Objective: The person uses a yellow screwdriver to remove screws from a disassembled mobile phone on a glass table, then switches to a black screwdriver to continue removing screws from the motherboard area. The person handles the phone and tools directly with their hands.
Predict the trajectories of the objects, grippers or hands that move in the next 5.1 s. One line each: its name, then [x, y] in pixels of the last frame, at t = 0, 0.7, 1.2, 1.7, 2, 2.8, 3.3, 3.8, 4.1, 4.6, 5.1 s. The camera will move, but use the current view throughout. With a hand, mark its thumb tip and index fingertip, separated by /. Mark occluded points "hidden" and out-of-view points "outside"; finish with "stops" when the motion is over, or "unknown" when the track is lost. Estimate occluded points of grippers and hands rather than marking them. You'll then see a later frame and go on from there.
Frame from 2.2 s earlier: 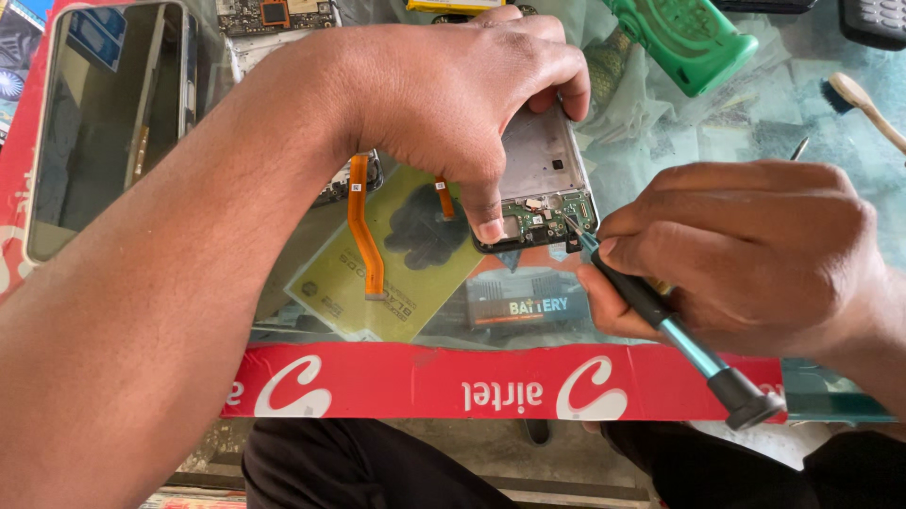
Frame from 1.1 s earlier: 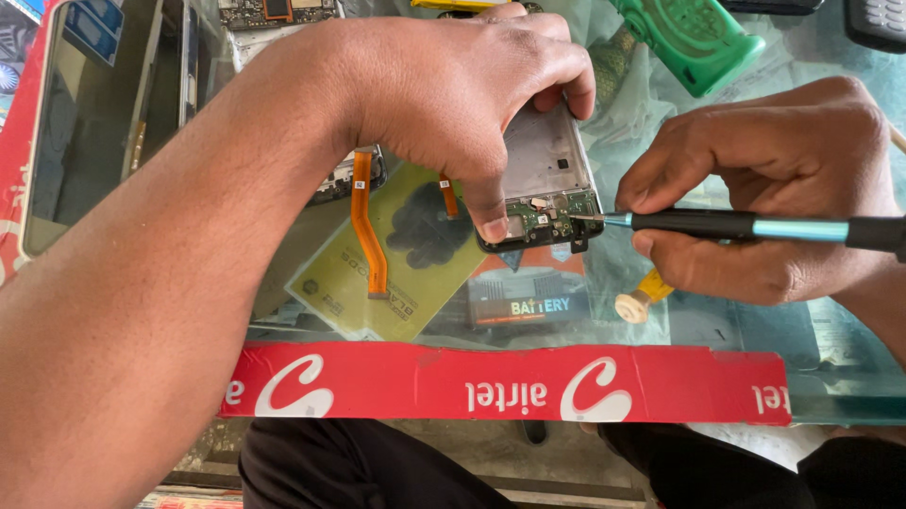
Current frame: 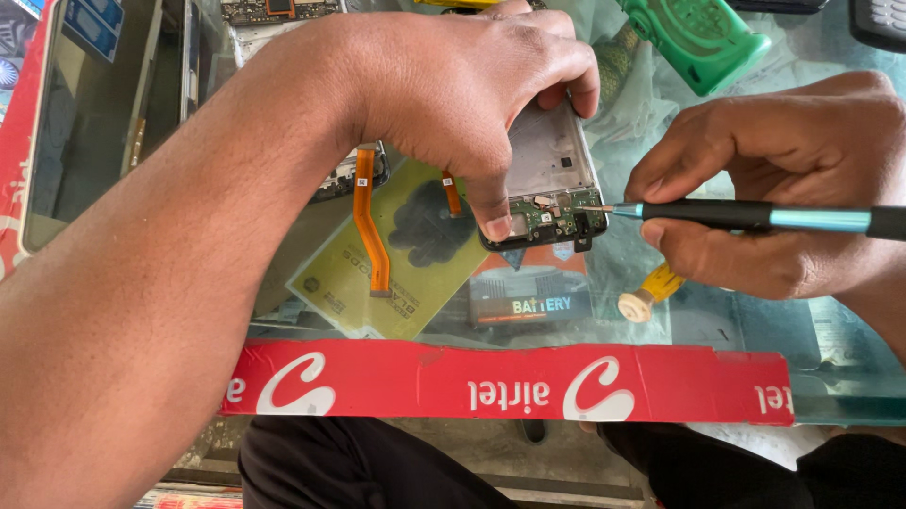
black and teal screwdriver: [750, 216] [747, 218] [747, 218] [746, 221] [743, 222] [743, 222] [742, 222] [753, 214] [793, 181] [769, 198] [755, 208]
right hand: [652, 222]/[672, 197] [647, 217]/[670, 194] [649, 218]/[671, 196] [646, 221]/[669, 199] [646, 226]/[667, 205] [646, 227]/[663, 205] [648, 230]/[668, 206] [663, 217]/[677, 197] [685, 177]/[697, 151] [682, 205]/[689, 192] [664, 219]/[680, 197]

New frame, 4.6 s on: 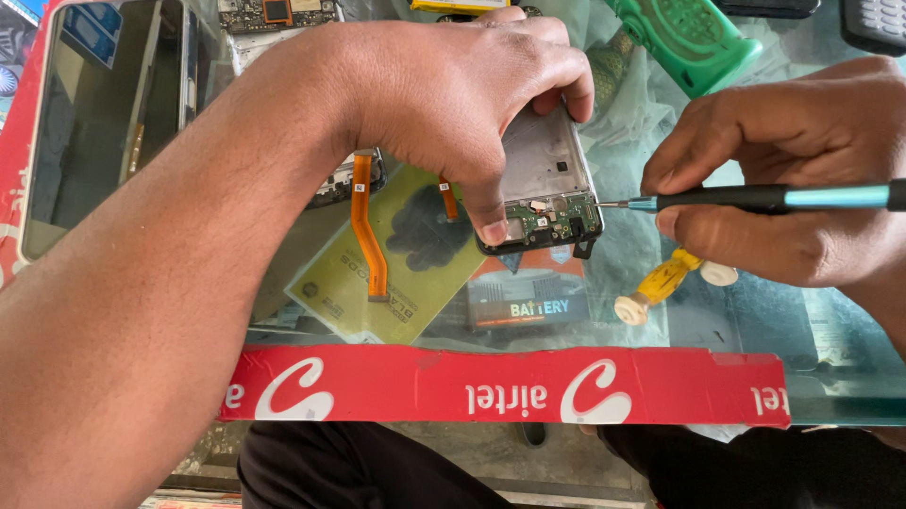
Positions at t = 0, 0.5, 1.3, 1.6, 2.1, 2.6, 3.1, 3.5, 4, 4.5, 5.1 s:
black and teal screwdriver: [764, 199] [750, 209] [745, 208] [762, 195] [751, 200] [749, 209] [743, 201] [752, 200] [777, 212] [755, 224] [739, 226]
right hand: [678, 207]/[686, 194] [661, 221]/[676, 199] [660, 217]/[675, 196] [672, 208]/[681, 189] [659, 214]/[678, 194] [663, 218]/[677, 197] [656, 210]/[671, 188] [663, 203]/[681, 188] [678, 211]/[695, 201] [655, 227]/[675, 211] [641, 237]/[662, 212]

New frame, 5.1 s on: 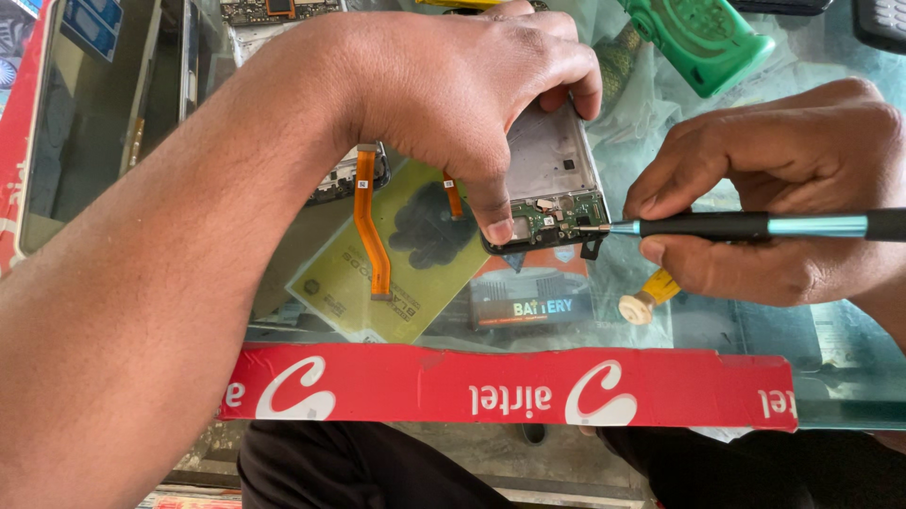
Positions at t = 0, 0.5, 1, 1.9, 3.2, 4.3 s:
black and teal screwdriver: [746, 226] [741, 236] [736, 244] [745, 218] [739, 235] [746, 223]

